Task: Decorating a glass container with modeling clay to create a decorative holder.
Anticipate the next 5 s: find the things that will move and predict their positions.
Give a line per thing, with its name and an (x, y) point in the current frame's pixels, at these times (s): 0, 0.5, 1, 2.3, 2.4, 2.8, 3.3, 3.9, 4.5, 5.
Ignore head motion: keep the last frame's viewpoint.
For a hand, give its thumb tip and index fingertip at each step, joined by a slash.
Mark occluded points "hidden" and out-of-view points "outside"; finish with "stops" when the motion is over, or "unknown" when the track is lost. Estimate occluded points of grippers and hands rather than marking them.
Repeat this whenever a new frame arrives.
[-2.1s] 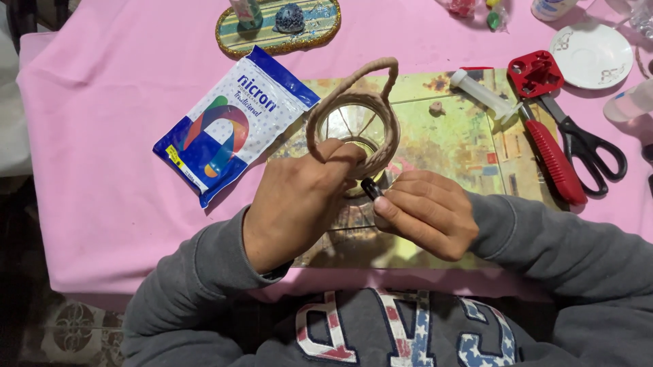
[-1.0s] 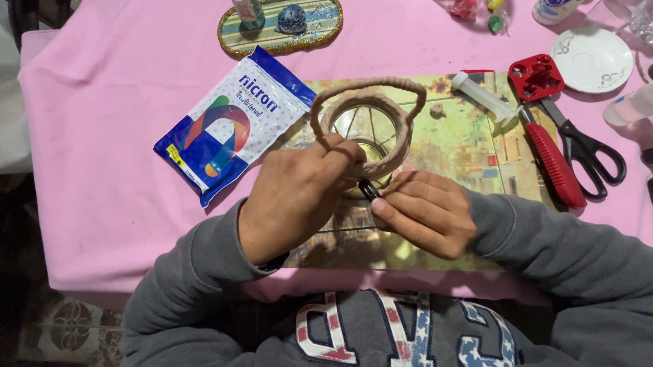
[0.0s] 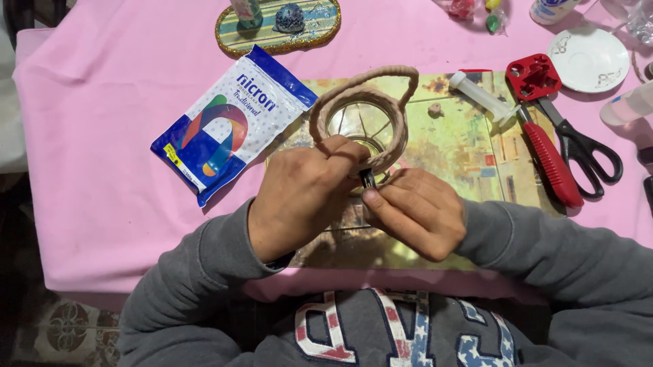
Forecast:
small black clip-like modeling tool: (367, 179) (378, 184) (375, 188) (374, 198) (374, 197) (371, 192) stops
left hand: (351, 174)/(361, 154) (356, 175)/(362, 159) (346, 171)/(349, 168) (346, 177)/(356, 163) (345, 200)/(358, 166) (354, 187)/(357, 169) (350, 182)/(356, 163) (347, 183)/(356, 166) (351, 183)/(357, 165) (353, 198)/(350, 165)
right hand: (366, 205)/(370, 193) (380, 213)/(385, 197) (376, 216)/(380, 201) (378, 223)/(381, 211) (378, 223)/(382, 212) (373, 221)/(378, 208) (377, 220)/(382, 209) (376, 212)/(374, 211) (377, 208)/(380, 207) (380, 217)/(381, 207)

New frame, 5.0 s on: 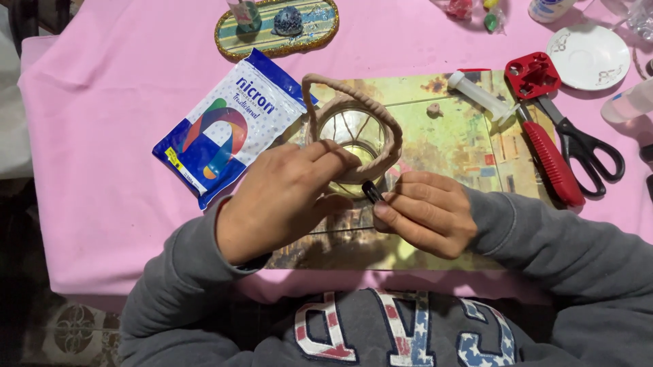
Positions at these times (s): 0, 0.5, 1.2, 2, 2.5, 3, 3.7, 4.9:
small black clip-like modeling tool: (372, 193) (371, 189) (372, 189) (375, 187) (369, 182) (377, 189) (374, 204) (356, 188)
left hand: (352, 199)/(348, 166) (352, 185)/(350, 164) (356, 180)/(346, 168) (348, 176)/(340, 168) (347, 174)/(348, 165) (339, 174)/(335, 175) (327, 205)/(325, 167) (346, 174)/(332, 175)
right hand: (379, 217)/(380, 207) (373, 204)/(379, 202) (374, 208)/(380, 201) (376, 206)/(384, 201) (369, 198)/(383, 200) (379, 211)/(387, 202) (378, 229)/(381, 215) (363, 210)/(363, 196)

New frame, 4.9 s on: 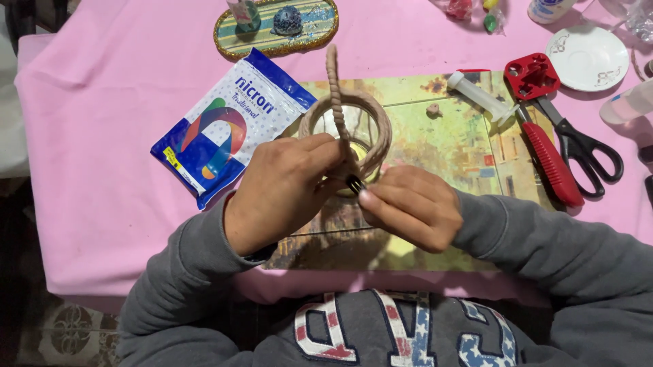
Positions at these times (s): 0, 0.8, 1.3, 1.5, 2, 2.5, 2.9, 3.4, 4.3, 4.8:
small black clip-like modeling tool: (356, 186) (367, 187) (375, 191) (372, 187) (370, 181) (373, 186) (375, 193) (372, 186) (370, 191) (371, 192)
left hand: (346, 171)/(332, 172) (346, 172)/(341, 170) (348, 179)/(343, 173) (352, 187)/(346, 164) (354, 180)/(349, 168) (350, 176)/(347, 169) (345, 177)/(341, 172) (335, 175)/(338, 171) (375, 244)/(342, 203) (342, 177)/(346, 186)
right hand: (363, 208)/(363, 193) (374, 212)/(376, 199) (379, 217)/(383, 202) (379, 214)/(384, 197) (372, 207)/(376, 191) (378, 213)/(383, 196) (378, 220)/(382, 204) (371, 209)/(380, 195) (377, 219)/(379, 202) (377, 217)/(380, 203)

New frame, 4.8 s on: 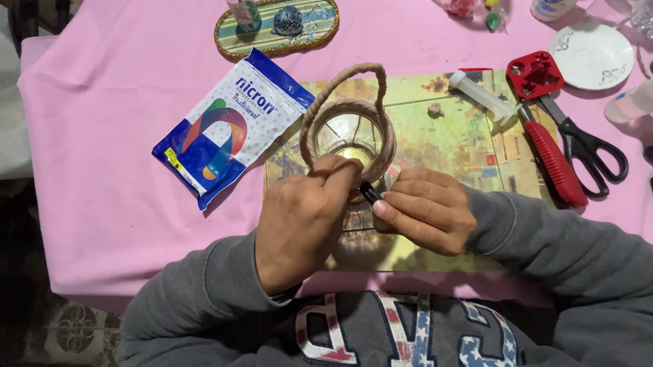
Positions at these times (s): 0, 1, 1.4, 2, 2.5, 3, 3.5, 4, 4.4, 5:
left hand: (341, 179)/(344, 188) (343, 180)/(342, 186) (325, 185)/(336, 180) (334, 185)/(340, 180) (320, 184)/(344, 172) (322, 185)/(342, 176) (315, 181)/(339, 173) (318, 178)/(338, 175) (346, 202)/(350, 169) (333, 197)/(346, 171)

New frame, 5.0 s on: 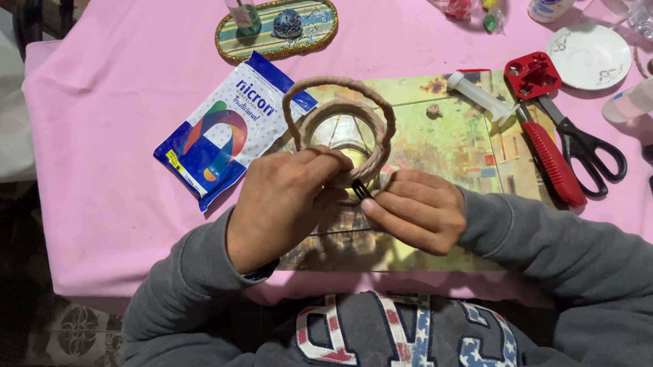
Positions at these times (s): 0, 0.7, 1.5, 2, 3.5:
small black clip-like modeling tool: (361, 191) (364, 190) (368, 192) (369, 201) (369, 193)
left hand: (332, 196)/(344, 170) (339, 187)/(345, 171) (330, 182)/(339, 178) (335, 185)/(341, 176) (346, 190)/(345, 182)
right hand: (372, 215)/(367, 202) (373, 214)/(375, 201) (373, 217)/(376, 203) (374, 228)/(375, 214) (369, 212)/(375, 206)

